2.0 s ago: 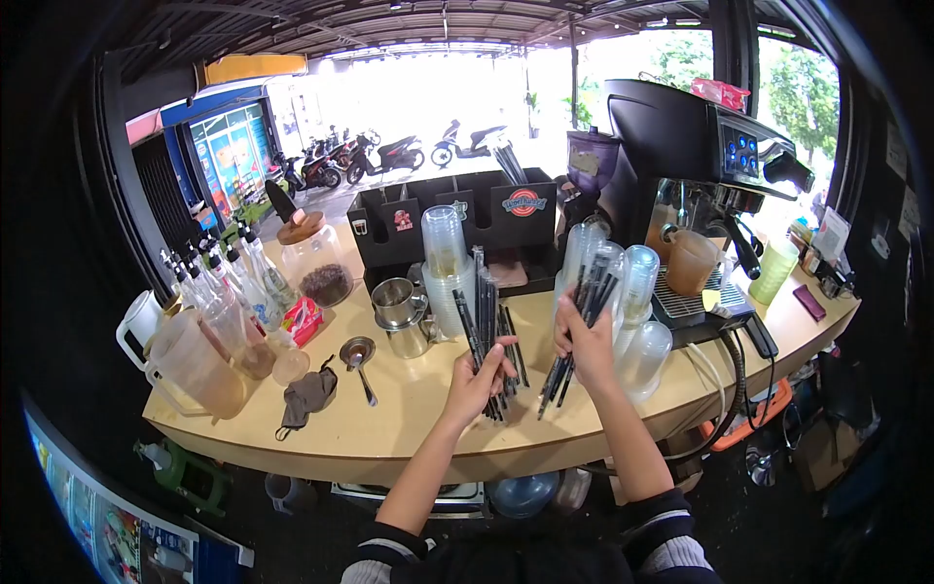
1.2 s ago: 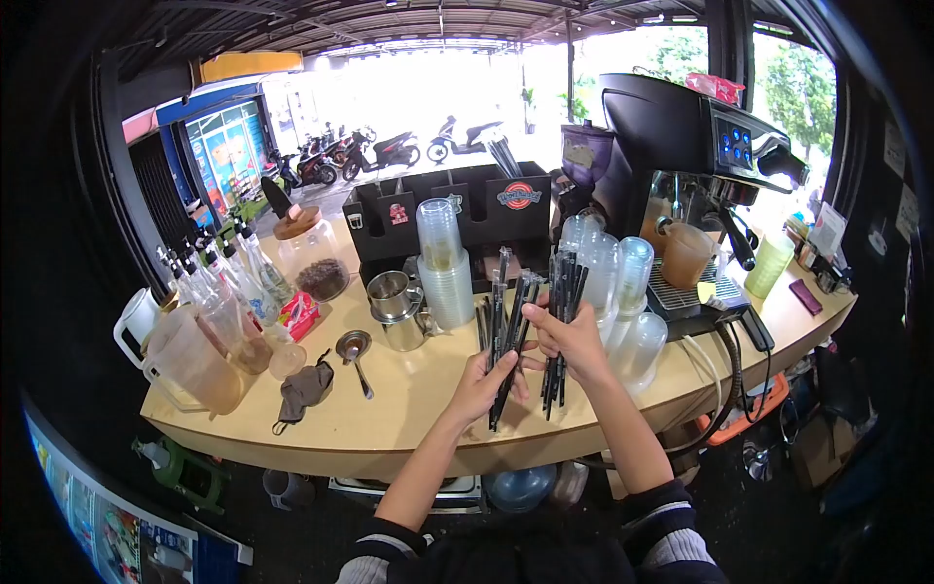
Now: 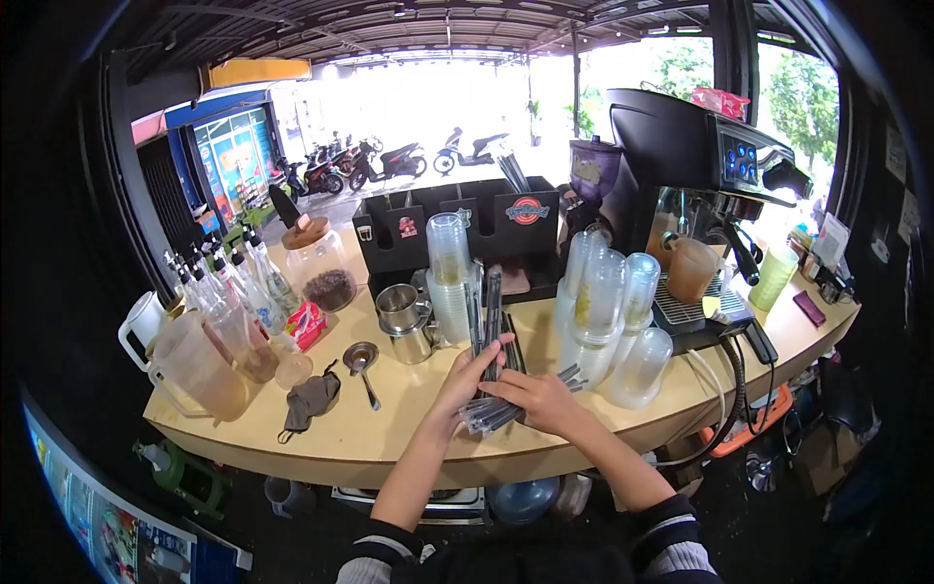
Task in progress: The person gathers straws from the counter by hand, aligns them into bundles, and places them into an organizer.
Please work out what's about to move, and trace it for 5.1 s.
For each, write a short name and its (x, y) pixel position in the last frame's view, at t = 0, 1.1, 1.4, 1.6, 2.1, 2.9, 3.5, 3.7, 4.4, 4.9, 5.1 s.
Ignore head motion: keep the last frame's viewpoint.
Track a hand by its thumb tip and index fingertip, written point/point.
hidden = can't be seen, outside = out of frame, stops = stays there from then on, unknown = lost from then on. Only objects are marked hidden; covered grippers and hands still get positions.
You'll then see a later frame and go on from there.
bundle of black wrapped straws: (508, 404) (550, 340) (548, 342) (557, 341) (546, 344) (551, 345) (552, 367) (515, 401) (568, 333) stops
left hand: (496, 343)/(510, 339) (516, 372)/(522, 387) (496, 357)/(507, 354) (486, 354)/(497, 353) (502, 359)/(521, 362) (497, 362)/(528, 370) (478, 340)/(499, 344) (500, 335)/(518, 334) (504, 347)/(526, 343) (495, 349)/(508, 330) (477, 350)/(504, 324)
right hand: (510, 404)/(486, 384) (525, 338)/(534, 337) (537, 321)/(543, 326) (549, 311)/(545, 315) (513, 338)/(522, 338) (519, 338)/(531, 334) (531, 363)/(535, 341) (518, 404)/(502, 379) (554, 302)/(553, 311) (553, 301)/(555, 312) (546, 307)/(550, 319)

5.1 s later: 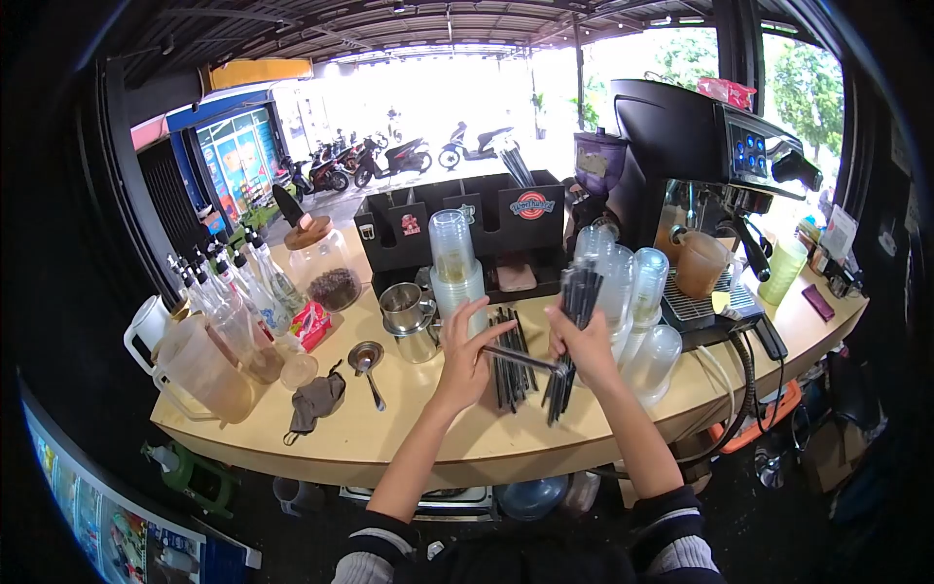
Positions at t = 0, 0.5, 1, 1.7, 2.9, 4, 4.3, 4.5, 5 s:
bundle of black wrapped straws: (572, 333) (533, 362) (496, 338) (441, 334) (537, 118) (507, 155) (511, 156) (516, 165) (516, 165)
left hand: (482, 350)/(509, 324) (467, 304)/(479, 288) (491, 376)/(478, 315) (469, 359)/(464, 357) (503, 141)/(488, 127) (484, 142)/(473, 127) (487, 148)/(475, 130) (491, 148)/(479, 123) (481, 210)/(475, 197)
right hand: (552, 306)/(556, 319) (497, 363)/(516, 355) (457, 325)/(467, 318) (393, 292)/(401, 250) (520, 76)/(524, 78) (490, 165)/(517, 132) (497, 170)/(510, 142) (504, 171)/(534, 130) (504, 193)/(499, 172)

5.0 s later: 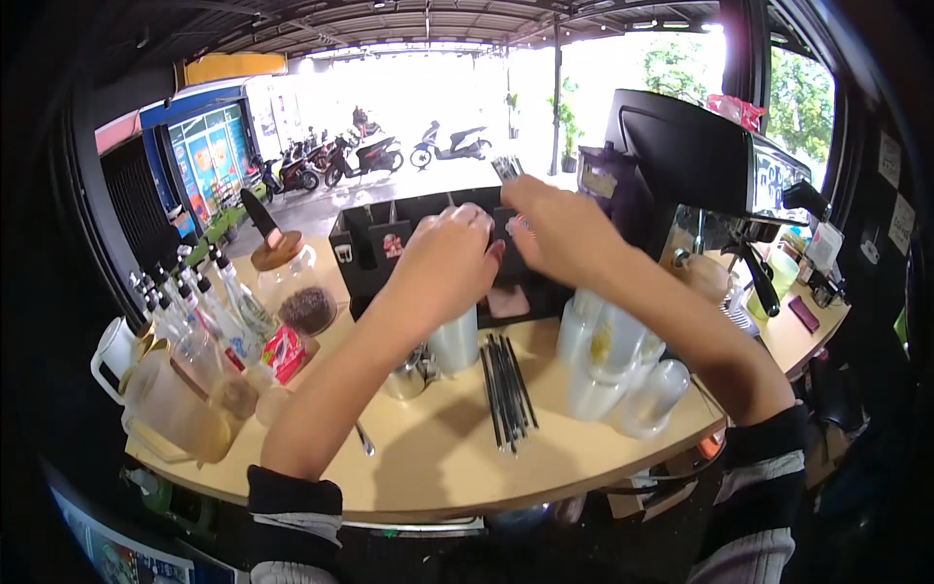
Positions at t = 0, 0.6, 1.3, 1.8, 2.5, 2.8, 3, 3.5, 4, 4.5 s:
bundle of black wrapped straws: (506, 390) (505, 391) (522, 385) (533, 326) (484, 361) (435, 353) (422, 363) (395, 369) (394, 374) (398, 381)
left hand: (492, 249)/(484, 230) (484, 371)/(486, 369) (490, 386)/(490, 382) (482, 383)/(484, 377) (508, 389)/(513, 386) (443, 371)/(460, 376) (425, 385)/(443, 384) (381, 395)/(398, 389) (380, 395)/(407, 393) (382, 400)/(412, 404)
right hand: (521, 228)/(515, 202) (492, 399)/(515, 367) (513, 395)/(527, 377) (512, 339)/(514, 344) (485, 416)/(486, 398) (469, 438)/(469, 410) (466, 404)/(467, 388) (396, 356)/(393, 345) (400, 358)/(396, 346) (387, 373)/(390, 366)

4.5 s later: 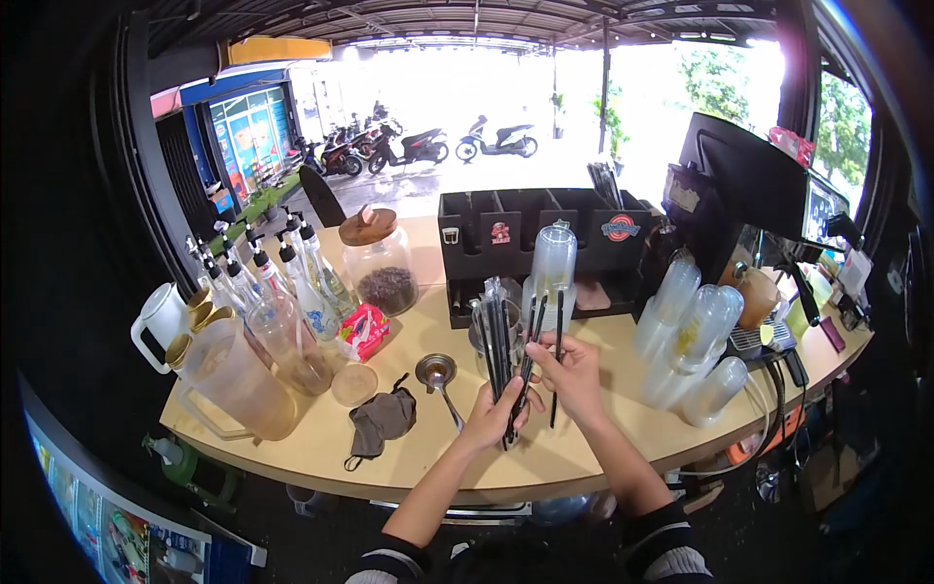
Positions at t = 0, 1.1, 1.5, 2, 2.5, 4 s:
bundle of black wrapped straws: (504, 362) (500, 337) (518, 355) (506, 349) (518, 351) (499, 346)
left hand: (516, 376)/(538, 381) (525, 350)/(535, 349) (539, 374)/(548, 375) (504, 362)/(522, 357) (524, 369)/(533, 366) (508, 361)/(524, 354)
right hand: (531, 348)/(530, 343) (537, 390)/(535, 367) (542, 337)/(540, 332) (547, 326)/(547, 324) (531, 336)/(539, 337) (565, 302)/(559, 313)

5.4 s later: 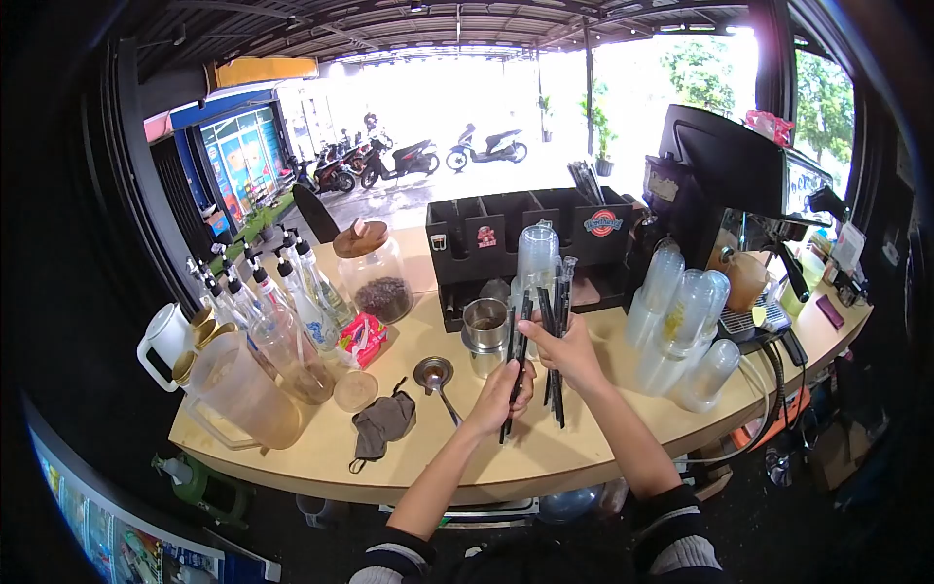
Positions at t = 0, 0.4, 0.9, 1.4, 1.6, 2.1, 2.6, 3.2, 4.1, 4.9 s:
bundle of black wrapped straws: (555, 343) (580, 329) (642, 345) (666, 362) (642, 350) (633, 353) (633, 345) (637, 153) (601, 180) (594, 182)
left hand: (512, 359)/(531, 376) (522, 356)/(545, 359) (550, 345)/(544, 336) (625, 372)/(611, 333) (642, 397)/(625, 341) (626, 376)/(620, 376) (636, 364)/(625, 364) (581, 225)/(576, 203) (577, 240)/(569, 222) (581, 244)/(570, 223)
right hand: (523, 325)/(527, 324) (564, 304)/(561, 308) (604, 342)/(603, 343) (638, 342)/(640, 331) (623, 345)/(621, 342) (634, 331)/(655, 288) (624, 329)/(620, 311) (624, 99)/(624, 109) (589, 146)/(603, 142) (572, 157)/(600, 146)

